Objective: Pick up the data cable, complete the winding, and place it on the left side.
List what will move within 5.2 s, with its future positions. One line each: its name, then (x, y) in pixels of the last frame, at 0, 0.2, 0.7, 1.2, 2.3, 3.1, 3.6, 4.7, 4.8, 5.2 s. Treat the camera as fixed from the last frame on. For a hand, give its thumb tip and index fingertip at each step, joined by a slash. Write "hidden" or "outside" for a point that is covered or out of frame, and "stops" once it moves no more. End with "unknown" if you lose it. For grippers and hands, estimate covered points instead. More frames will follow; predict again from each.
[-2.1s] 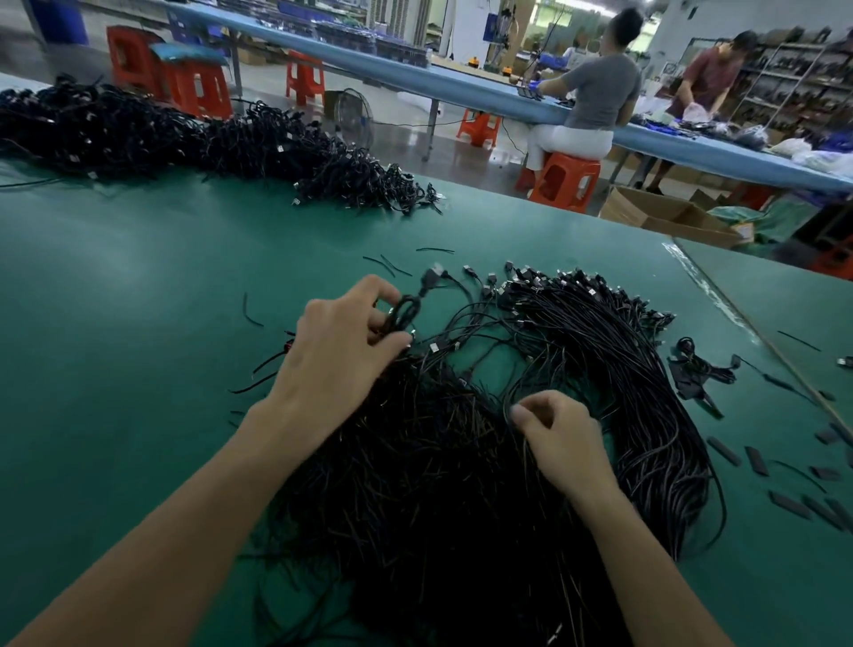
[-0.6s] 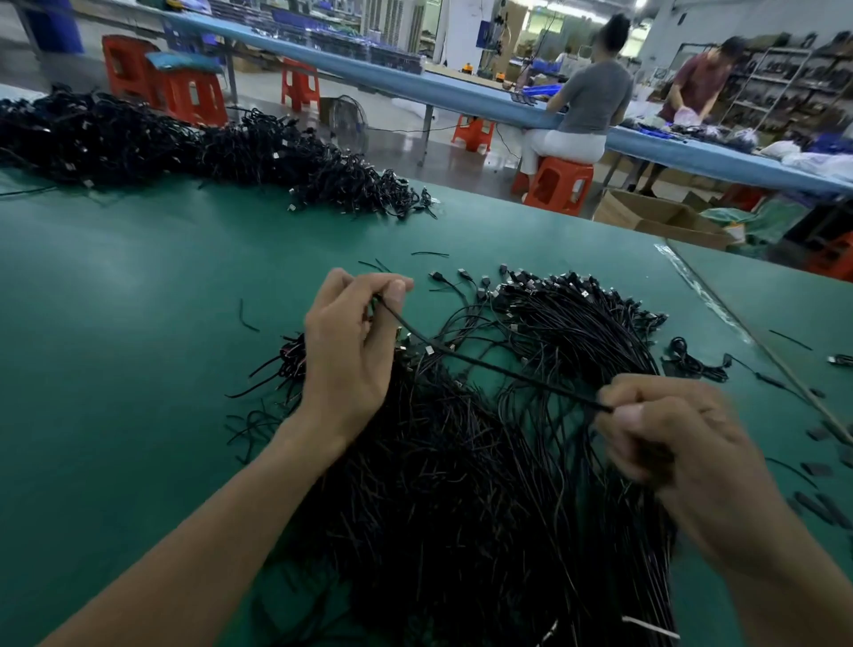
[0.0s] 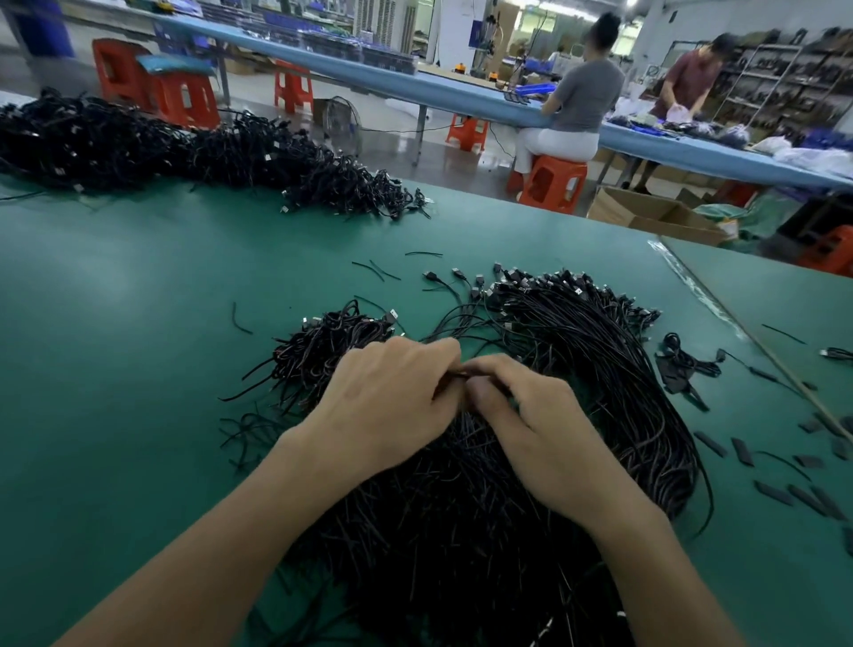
black USB data cable: (461, 375) (468, 361) (416, 416) (428, 415) (414, 409) (429, 442) (447, 371) (372, 369) (366, 375) (394, 391)
left hand: (469, 372)/(438, 378) (452, 338)/(422, 391) (413, 319)/(463, 340) (449, 368)/(427, 441) (421, 349)/(453, 365) (458, 384)/(450, 457) (445, 355)/(441, 390) (363, 329)/(376, 398) (350, 326)/(375, 398) (398, 352)/(404, 424)
right hand: (467, 377)/(448, 377) (503, 352)/(497, 368) (427, 428)/(429, 463) (461, 377)/(456, 408) (434, 455)/(427, 484) (451, 409)/(457, 421) (455, 372)/(463, 377) (449, 481)/(436, 467) (443, 468)/(433, 464) (473, 390)/(472, 393)

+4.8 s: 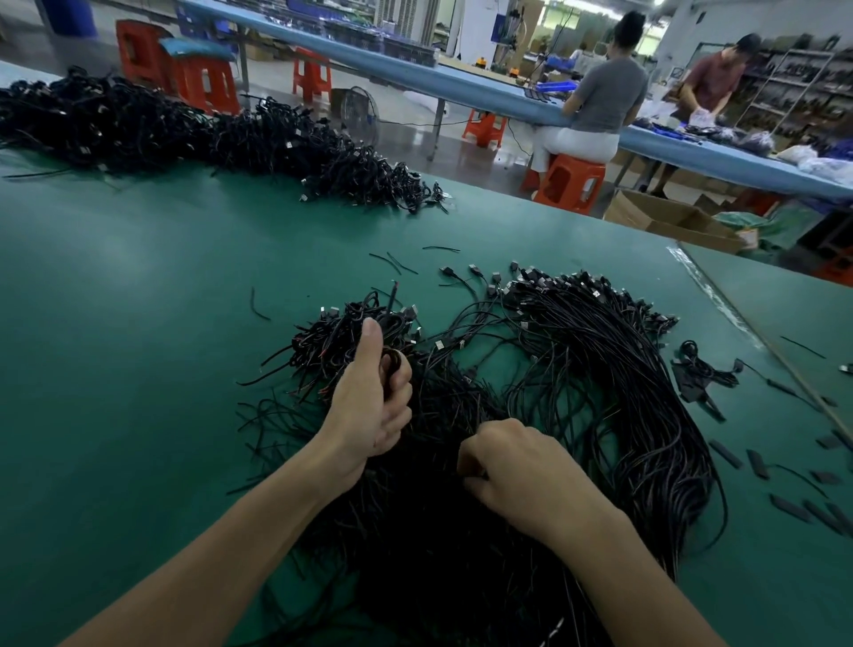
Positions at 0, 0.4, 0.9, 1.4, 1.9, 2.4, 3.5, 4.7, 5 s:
black USB data cable: (389, 367) (417, 384) (442, 398) (434, 385) (428, 381) (416, 451) (444, 475) (434, 393) (440, 410)
black twist tie: hidden (496, 389) (434, 383) (447, 385) (435, 395) (428, 419) hidden (444, 393) (455, 393)
left hand: (375, 317)/(398, 390) (422, 345)/(427, 418) (439, 341)/(496, 336) (418, 344)/(479, 331) (409, 324)/(455, 401) (435, 346)/(428, 451) (474, 524)/(500, 527) (433, 349)/(455, 383) (448, 362)/(468, 386)
right hand: (460, 463)/(449, 459) (496, 388)/(496, 390) (461, 395)/(447, 387) (456, 387)/(449, 374) (448, 410)/(444, 402) (437, 441)/(439, 440) (435, 468)/(434, 459) (444, 396)/(441, 415) (455, 392)/(451, 417)

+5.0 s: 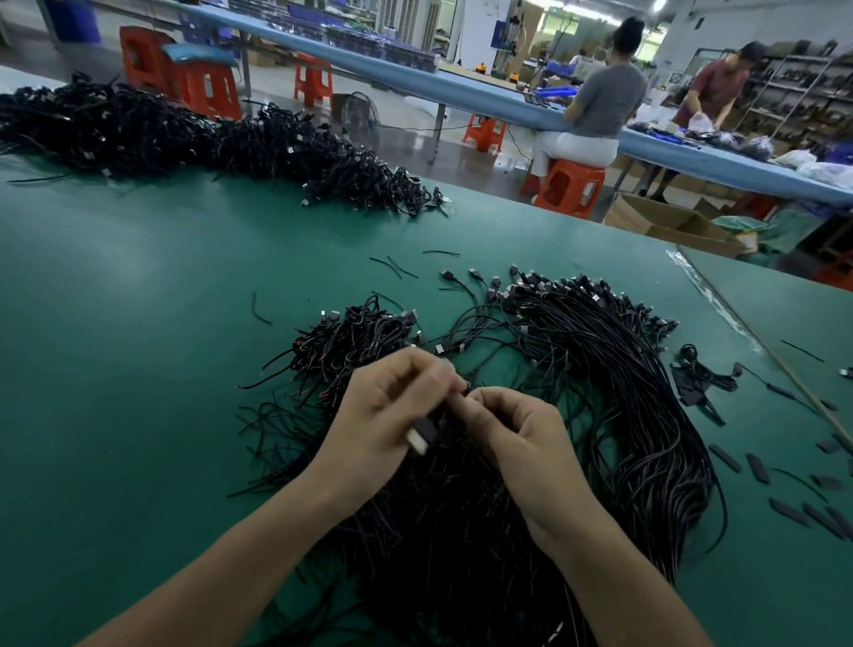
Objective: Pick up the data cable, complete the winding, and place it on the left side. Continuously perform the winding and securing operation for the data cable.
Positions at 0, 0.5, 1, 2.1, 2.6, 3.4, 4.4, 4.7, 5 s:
black USB data cable: (440, 414) (456, 385) (456, 389) (403, 303) (382, 315) hidden hidden hidden hidden
black USB data cable: hidden hidden hidden hidden (531, 418) (478, 353) (470, 408) (447, 430) (429, 405)
left hand: (447, 365)/(467, 389) (437, 386)/(455, 381) (481, 417)/(434, 396) (413, 323)/(411, 284) (371, 317)/(381, 311) (435, 302)/(456, 318) (479, 368)/(455, 420) (480, 384)/(448, 459) (419, 312)/(469, 307)
right hand: (455, 396)/(451, 420) (460, 400)/(451, 417) (470, 393)/(462, 408) (517, 398)/(512, 406) (540, 414)/(545, 434) (512, 377)/(498, 409) (476, 411)/(472, 424) (493, 374)/(481, 390) (447, 424)/(436, 454)

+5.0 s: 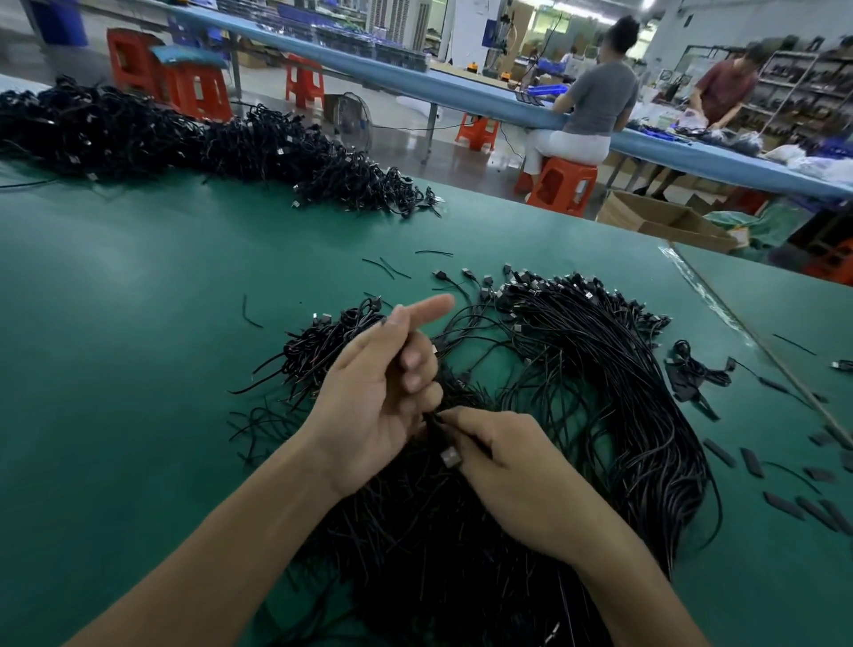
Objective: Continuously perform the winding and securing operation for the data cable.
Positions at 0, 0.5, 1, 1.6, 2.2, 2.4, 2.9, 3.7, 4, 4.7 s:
black USB data cable: (420, 407) (437, 413) (435, 428) (427, 402) (448, 433) (441, 423) (438, 408) (388, 410) (376, 375) (391, 378)
left hand: (408, 313)/(458, 307) (446, 360)/(459, 469) (432, 334)/(486, 354) (455, 342)/(436, 440) (467, 368)/(459, 448) (464, 358)/(430, 462) (449, 379)/(456, 428) (382, 334)/(383, 402) (363, 330)/(382, 402) (385, 325)/(402, 404)
right hand: (438, 426)/(427, 457) (456, 374)/(460, 385) (441, 432)/(447, 463) (470, 368)/(474, 381) (449, 425)/(458, 450) (454, 419)/(472, 420) (442, 408)/(462, 416) (446, 464)/(452, 454) (453, 444)/(436, 444) (468, 403)/(470, 404)

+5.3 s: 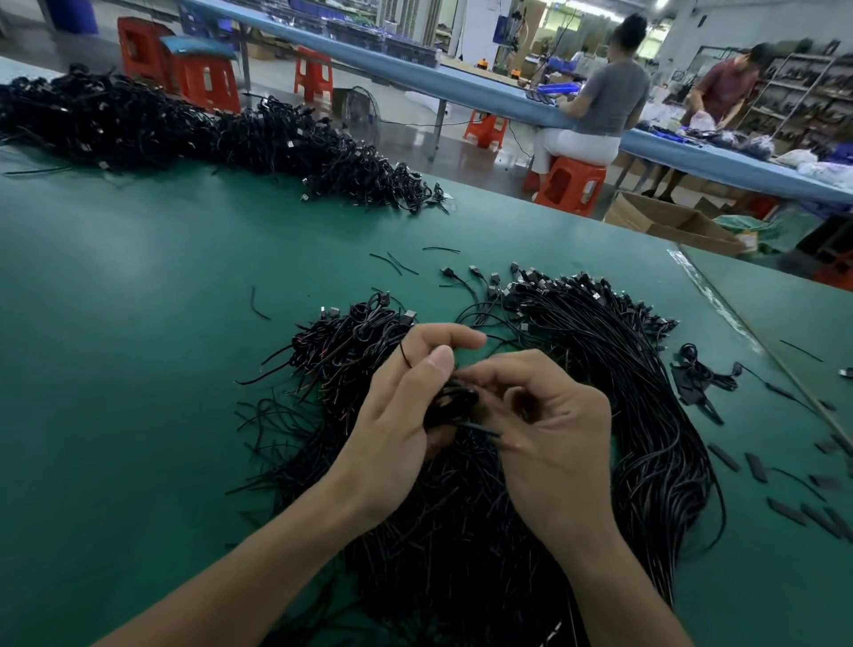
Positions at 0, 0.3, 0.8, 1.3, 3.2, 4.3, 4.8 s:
black USB data cable: (450, 402) (436, 392) (434, 387) (439, 383) (433, 481) (442, 429) (454, 415)
black twist tie: (424, 376) (424, 380) (422, 381) (428, 406) hidden (461, 374) (465, 374)
left hand: (453, 352)/(487, 351) (413, 340)/(484, 355) (413, 346)/(476, 360) (419, 329)/(448, 416) unknown
right hand: (456, 387)/(458, 371) (466, 385)/(465, 369) (471, 388)/(459, 378) (452, 395)/(446, 408) (483, 482)/(440, 451) (473, 376)/(470, 375) (475, 373)/(474, 386)

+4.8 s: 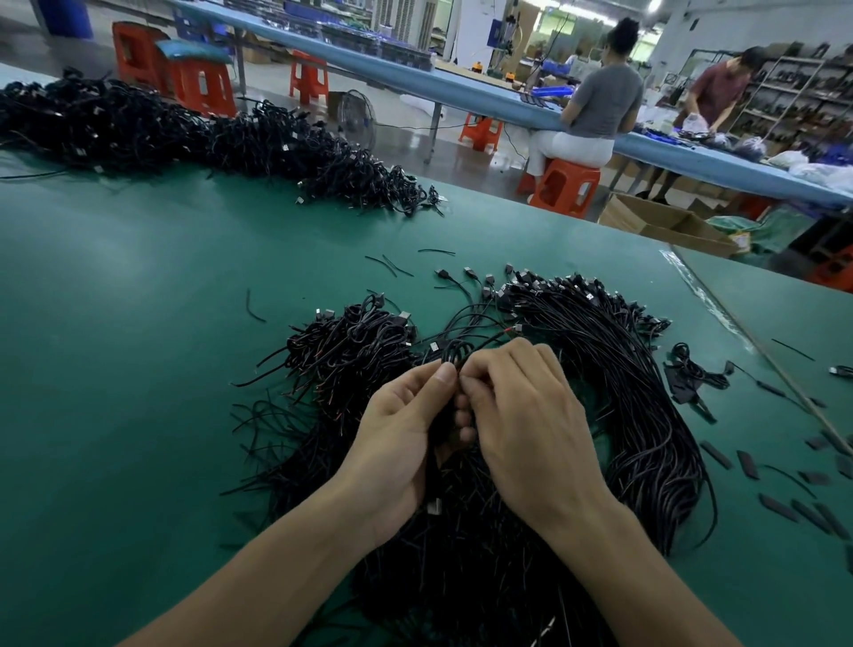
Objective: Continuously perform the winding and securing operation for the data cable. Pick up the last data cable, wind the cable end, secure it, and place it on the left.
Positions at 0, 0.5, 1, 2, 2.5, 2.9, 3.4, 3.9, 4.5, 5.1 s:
black USB data cable: (446, 414) (459, 366) (450, 355) (465, 387) (499, 374) (468, 395) (461, 384) (387, 327) (386, 322) hidden
black USB data cable: hidden hidden hidden hidden hidden hidden hidden (522, 428) (504, 351) (488, 307)
black twist tie: (457, 374) (459, 366) (461, 384) hidden hidden hidden (457, 408) hidden hidden hidden
left hand: (461, 390)/(476, 390) (455, 362)/(475, 384) (456, 370)/(443, 333) (491, 403)/(507, 425) (464, 372)/(523, 382) (483, 355)/(498, 405) (463, 399)/(467, 405) (391, 311)/(380, 315) (471, 369)/(483, 326) (424, 265)/(408, 286)
right hand: (466, 373)/(466, 385) (468, 364)/(462, 368) (449, 383)/(433, 391) (474, 389)/(468, 399) (500, 369)/(495, 370) (484, 395)/(478, 386) (448, 411)/(435, 430) (520, 430)/(528, 425) (502, 349)/(504, 390) (587, 349)/(582, 388)

